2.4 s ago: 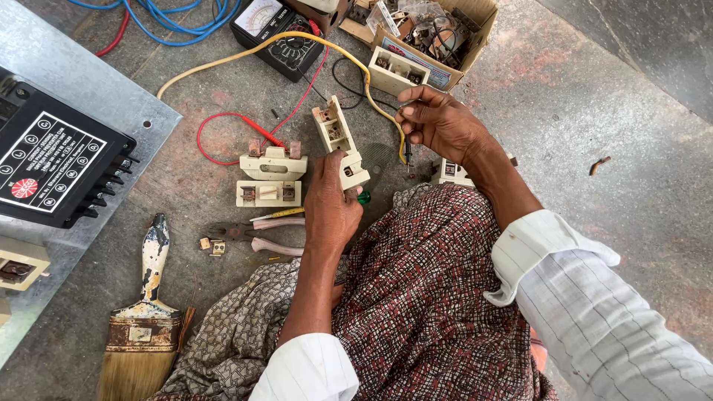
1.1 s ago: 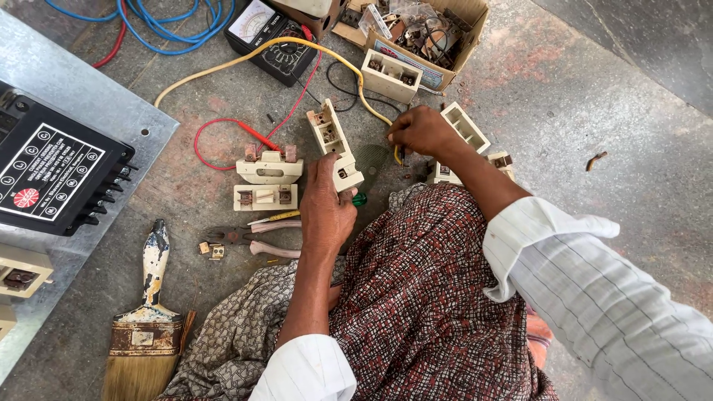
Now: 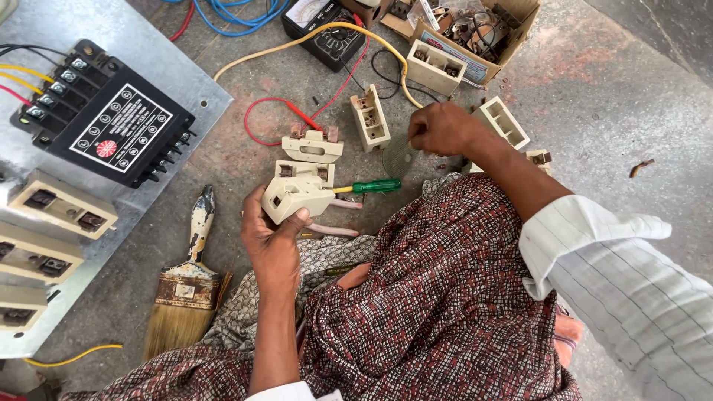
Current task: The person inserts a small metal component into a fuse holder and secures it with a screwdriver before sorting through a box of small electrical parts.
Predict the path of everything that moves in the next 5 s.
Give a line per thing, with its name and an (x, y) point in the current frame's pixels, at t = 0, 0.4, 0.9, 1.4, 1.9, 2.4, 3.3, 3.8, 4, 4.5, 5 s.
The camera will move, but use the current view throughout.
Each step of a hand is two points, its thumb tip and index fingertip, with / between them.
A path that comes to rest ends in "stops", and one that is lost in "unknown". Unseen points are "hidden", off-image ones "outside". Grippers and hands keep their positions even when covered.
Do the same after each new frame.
cream ceramic fuse holder: (296, 197) (270, 221) (263, 229) (259, 240) (258, 231) stops
left hand: (307, 211)/(277, 182) (281, 238)/(258, 207) (265, 248)/(245, 215) (262, 242)/(247, 227) (301, 250)/(292, 231) (299, 251)/(294, 231) (305, 248)/(297, 230) stops
right hand: (415, 144)/(413, 142) (371, 196)/(356, 192) (358, 197)/(362, 184) (356, 207)/(350, 200) (309, 234)/(305, 236) stops

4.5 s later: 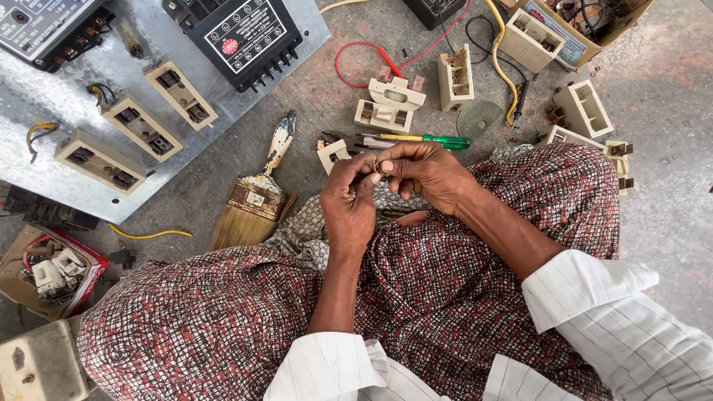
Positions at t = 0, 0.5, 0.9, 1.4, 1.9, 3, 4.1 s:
small metal contact clip: (377, 166) (376, 167) (376, 167) (375, 168) (380, 163) hidden (359, 159)
left hand: (378, 177)/(376, 157) (382, 179)/(378, 158) (382, 179)/(379, 158) (377, 179)/(379, 156) (382, 173)/(385, 153) (406, 156)/(406, 136) (350, 171)/(334, 137)
right hand: (388, 164)/(380, 163) (388, 165)/(380, 164) (389, 165)/(379, 163) (388, 166)/(378, 163) (389, 162)/(383, 161) (431, 115)/(429, 111) (366, 164)/(359, 156)

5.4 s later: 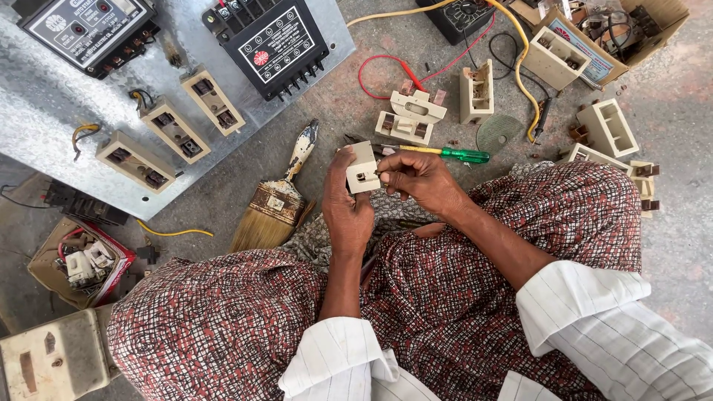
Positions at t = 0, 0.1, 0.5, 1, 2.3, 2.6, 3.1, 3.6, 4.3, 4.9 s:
cream ceramic fuse holder: (361, 168) (361, 168) (361, 167) (360, 168) (359, 165) (360, 164) (342, 173) (317, 176) (322, 184) (320, 191)
left hand: (362, 186)/(351, 149) (362, 187)/(353, 150) (362, 185)/(351, 151) (360, 188)/(353, 152) (367, 181)/(347, 146) (368, 182)/(344, 151) (339, 175)/(317, 157) (318, 177)/(295, 167) (300, 177)/(299, 173) (302, 175)/(304, 174)
right hand: (383, 178)/(378, 171) (383, 178)/(377, 171) (383, 179)/(378, 171) (383, 180)/(378, 172) (383, 174)/(379, 165) (388, 163)/(384, 158) (424, 131)/(423, 139) (428, 142)/(424, 135) (371, 180)/(367, 174) (347, 154)/(347, 147)

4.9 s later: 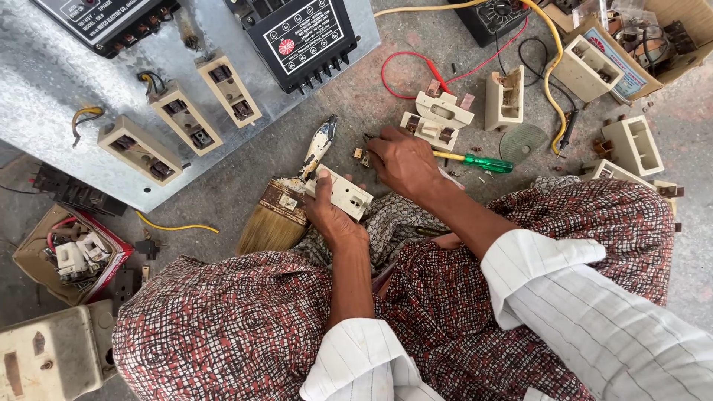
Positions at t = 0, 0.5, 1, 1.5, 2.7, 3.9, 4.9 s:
cream ceramic fuse holder: (340, 193) (348, 194) (351, 190) (367, 194) (370, 185) (342, 189) (345, 194)
small brass terminal block: (359, 154) (361, 156) (375, 170) (392, 185) (382, 190) hidden hidden
left hand: (326, 176)/(324, 174) (317, 180)/(333, 172) (321, 173)/(337, 168) (327, 177)/(351, 171) (363, 178)/(356, 165) (337, 191)/(319, 174) (333, 186)/(324, 177)
right hand: (372, 156)/(372, 149) (358, 162)/(368, 151) (397, 166)/(390, 161) (388, 190)/(383, 185) (384, 198)/(386, 184) (403, 176)/(405, 171) (382, 152)/(377, 144)

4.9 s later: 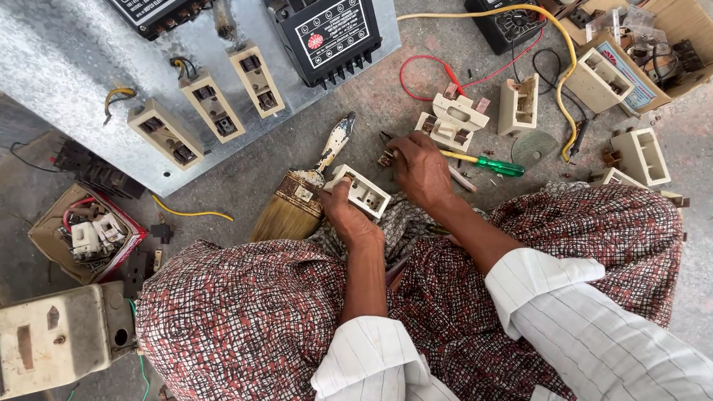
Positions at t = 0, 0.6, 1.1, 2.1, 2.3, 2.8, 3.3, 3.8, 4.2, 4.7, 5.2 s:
cream ceramic fuse holder: (359, 192) (363, 192) (368, 174) (368, 162) (368, 162) (368, 162) (368, 162) (367, 175) (380, 176) (379, 168) (379, 168)
small brass terminal block: (384, 160) (383, 164) (413, 169) (402, 178) (400, 175) (399, 173) (399, 173) (409, 166) (401, 176) (394, 188) hidden
left hand: (348, 183)/(338, 174) (355, 182)/(346, 174) (363, 157)/(340, 150) (398, 174)/(403, 164) (400, 176)/(403, 165) (395, 174)/(400, 163) (386, 179)/(386, 164) (365, 190)/(341, 160) (374, 199)/(355, 165) (384, 193)/(385, 185) (387, 196)/(381, 182)
right hand: (397, 151)/(392, 144) (384, 173)/(392, 152) (417, 177)/(430, 164) (414, 185)/(405, 162) (411, 178)/(407, 166) (409, 188)/(404, 165) (406, 187)/(408, 164) (413, 182)/(420, 157) (404, 190)/(409, 168) (399, 199)/(403, 180) (400, 197)/(398, 179)

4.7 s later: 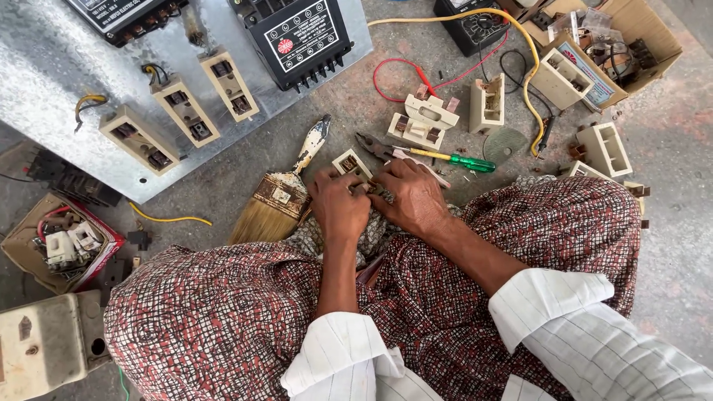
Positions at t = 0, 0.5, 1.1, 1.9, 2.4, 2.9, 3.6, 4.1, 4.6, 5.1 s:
cream ceramic fuse holder: (353, 168) (352, 167) (354, 168) (358, 174) (356, 173) (354, 171) (363, 183) stops
cardboard box of small electrical parts: (610, 53) (610, 53) (610, 53) (610, 53) (610, 53) (610, 53) (610, 53) (610, 53) (619, 54) (630, 62)
cream ceramic fuse holder: (561, 78) (561, 78) (561, 78) (561, 78) (561, 78) (561, 78) (561, 78) (561, 78) (544, 83) (531, 86)
left hand: (360, 193)/(361, 185) (363, 196)/(358, 182) (367, 200)/(362, 184) (360, 202)/(359, 185) (354, 205)/(358, 187) (356, 202)/(359, 184) (390, 178)/(392, 152) (538, 139)/(550, 105) (553, 110)/(578, 84) (545, 122)/(561, 112)
right hand: (373, 197)/(377, 179) (376, 196)/(373, 178) (382, 202)/(377, 176) (390, 186)/(383, 177) (392, 185)/(382, 178) (387, 197)/(372, 186) (399, 181)/(399, 162) (555, 139)/(557, 113) (570, 135)/(583, 99) (587, 131)/(582, 122)

